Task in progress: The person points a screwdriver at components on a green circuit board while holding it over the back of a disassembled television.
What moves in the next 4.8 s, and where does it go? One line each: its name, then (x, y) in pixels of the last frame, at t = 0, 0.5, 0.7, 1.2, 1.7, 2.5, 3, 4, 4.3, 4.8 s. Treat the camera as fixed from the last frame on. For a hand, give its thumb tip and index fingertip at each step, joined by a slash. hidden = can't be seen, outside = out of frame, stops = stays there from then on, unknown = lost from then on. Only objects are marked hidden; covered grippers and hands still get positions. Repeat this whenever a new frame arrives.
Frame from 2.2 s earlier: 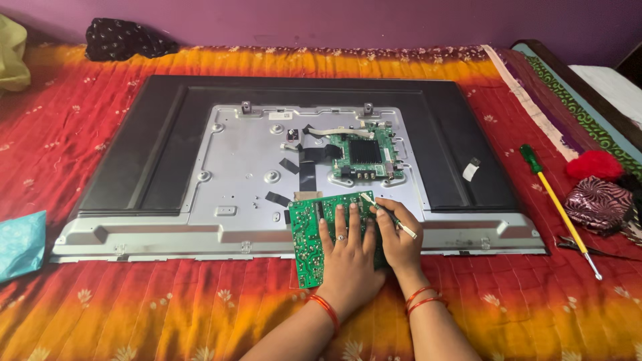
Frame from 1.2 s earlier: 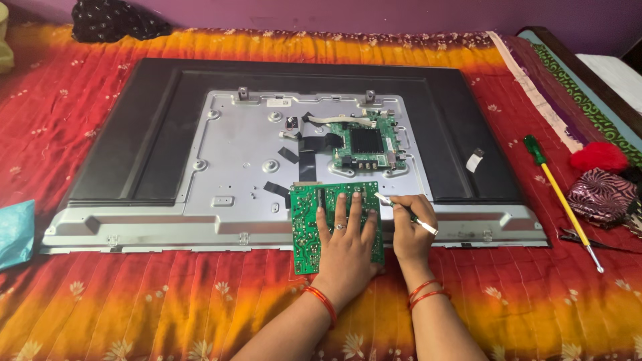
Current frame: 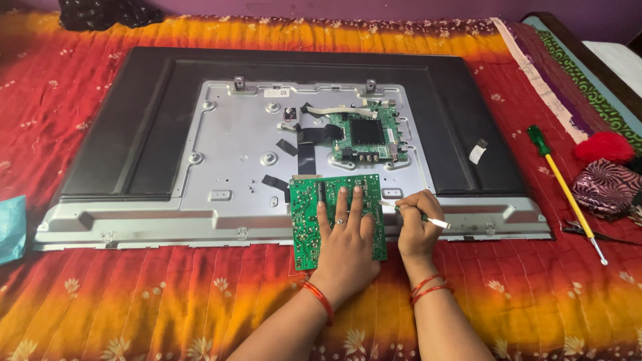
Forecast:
small green-handled screwdriver: (415, 214) (416, 215) (416, 216) (416, 206) (398, 205) (387, 212) (387, 213) (390, 216) stops
left hand: (368, 255)/(365, 222) (369, 256)/(367, 222) (370, 258)/(367, 222) (369, 245)/(368, 216) (367, 243)/(366, 217) (367, 244)/(370, 207) stops
right hand: (408, 206)/(400, 209) (405, 207)/(397, 210) (406, 209)/(399, 211) (410, 195)/(404, 194) (390, 198)/(386, 192) (377, 204)/(376, 194) (378, 205)/(376, 198) (383, 209)/(381, 201) stops

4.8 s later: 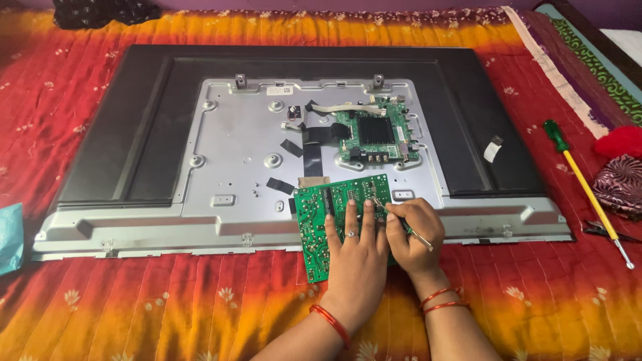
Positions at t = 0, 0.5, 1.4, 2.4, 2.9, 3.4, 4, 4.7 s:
green circuit board: (347, 227) (347, 227) (328, 209) (331, 194) (330, 166) (325, 177) (312, 160) (314, 153)
small green-handled screwdriver: (402, 223) (402, 221) (383, 190) (374, 183) (386, 173) (378, 167) (368, 163) (327, 158)
left hand: (378, 248)/(382, 211) (378, 248)/(381, 212) (356, 246)/(355, 204) (311, 211)/(291, 207) (300, 174)/(295, 169) (283, 169)/(293, 164) (253, 157)/(276, 153) (248, 150)/(282, 146)
right hand: (393, 213)/(390, 208) (392, 213)/(390, 208) (376, 180)/(375, 171) (365, 175)/(366, 165) (380, 165)/(378, 151) (377, 163)/(375, 149) (373, 165)/(366, 139) (326, 166)/(328, 148)

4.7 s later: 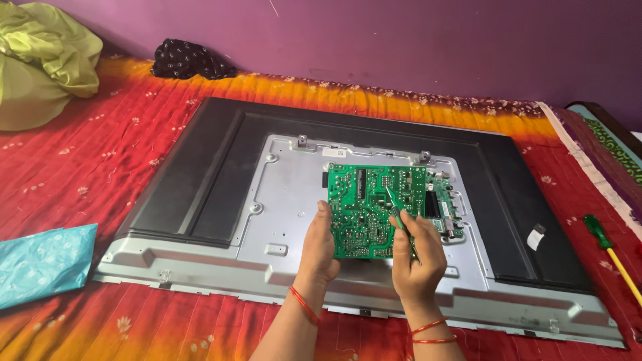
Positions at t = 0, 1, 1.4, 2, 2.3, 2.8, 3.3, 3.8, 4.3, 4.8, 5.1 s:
right hand: (399, 229)/(403, 213) (402, 226)/(403, 210) (402, 226)/(404, 211) (407, 232)/(407, 218) (410, 232)/(411, 218) (414, 231)/(415, 216) (413, 229)/(414, 215) stops

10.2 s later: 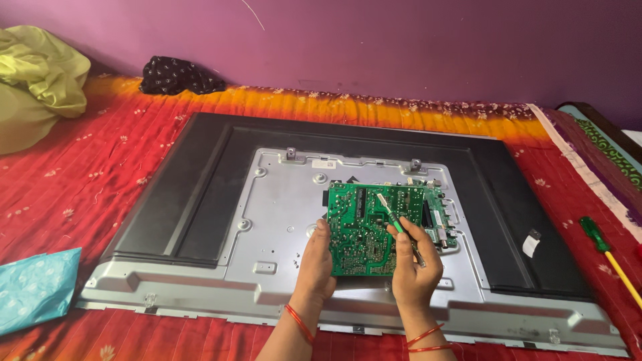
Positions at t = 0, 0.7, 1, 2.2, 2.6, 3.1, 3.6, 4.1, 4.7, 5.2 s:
green circuit board: (374, 231) (376, 232) (376, 231) (375, 232) (375, 232) (374, 232) (369, 226) (372, 227) (359, 216) (361, 213)
small green-handled screwdriver: (400, 230) (404, 227) (404, 227) (398, 228) (398, 228) (395, 228) (436, 220) (431, 236) (415, 233) (420, 231)
left hand: (318, 221)/(342, 215) (320, 221)/(344, 215) (321, 220)/(345, 214) (322, 221)/(344, 215) (322, 222)/(345, 215) (321, 220)/(344, 216) (312, 219)/(338, 213) (307, 221)/(334, 214) (427, 340)/(441, 313) outside/(476, 338)
right hand: (402, 236)/(402, 220) (405, 234)/(405, 219) (406, 234)/(406, 219) (400, 234)/(400, 218) (399, 234)/(398, 217) (392, 233)/(394, 213) (434, 227)/(433, 209) (422, 222)/(407, 211) (404, 217)/(394, 208) (409, 213)/(400, 204)

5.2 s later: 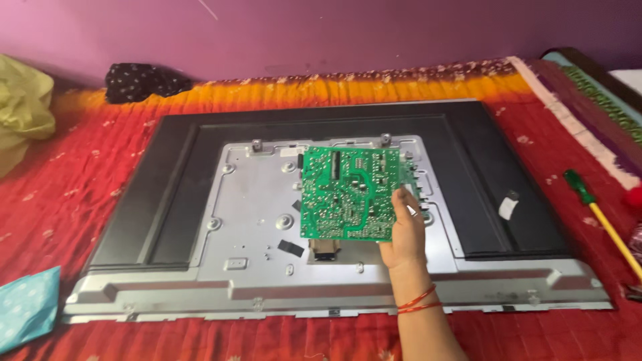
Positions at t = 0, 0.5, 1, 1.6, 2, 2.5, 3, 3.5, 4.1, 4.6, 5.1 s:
green circuit board: (350, 195) (374, 222) (368, 200) (369, 207) (365, 205) stops
small green-handled screwdriver: (410, 209) (434, 233) (424, 220) (429, 212) (424, 207) (416, 201) (397, 203) (396, 203) stops
left hand: (427, 352)/(448, 313) (421, 344)/(443, 302) (306, 238)/(286, 211) (305, 204)/(333, 199) stops
right hand: (398, 191)/(389, 182) (422, 216)/(413, 207) (417, 202)/(407, 193) (421, 203)/(406, 192) (425, 199)/(407, 188) (420, 212)/(421, 189) (397, 210)/(397, 189) (395, 210)/(394, 190) (400, 214)/(395, 196) stops

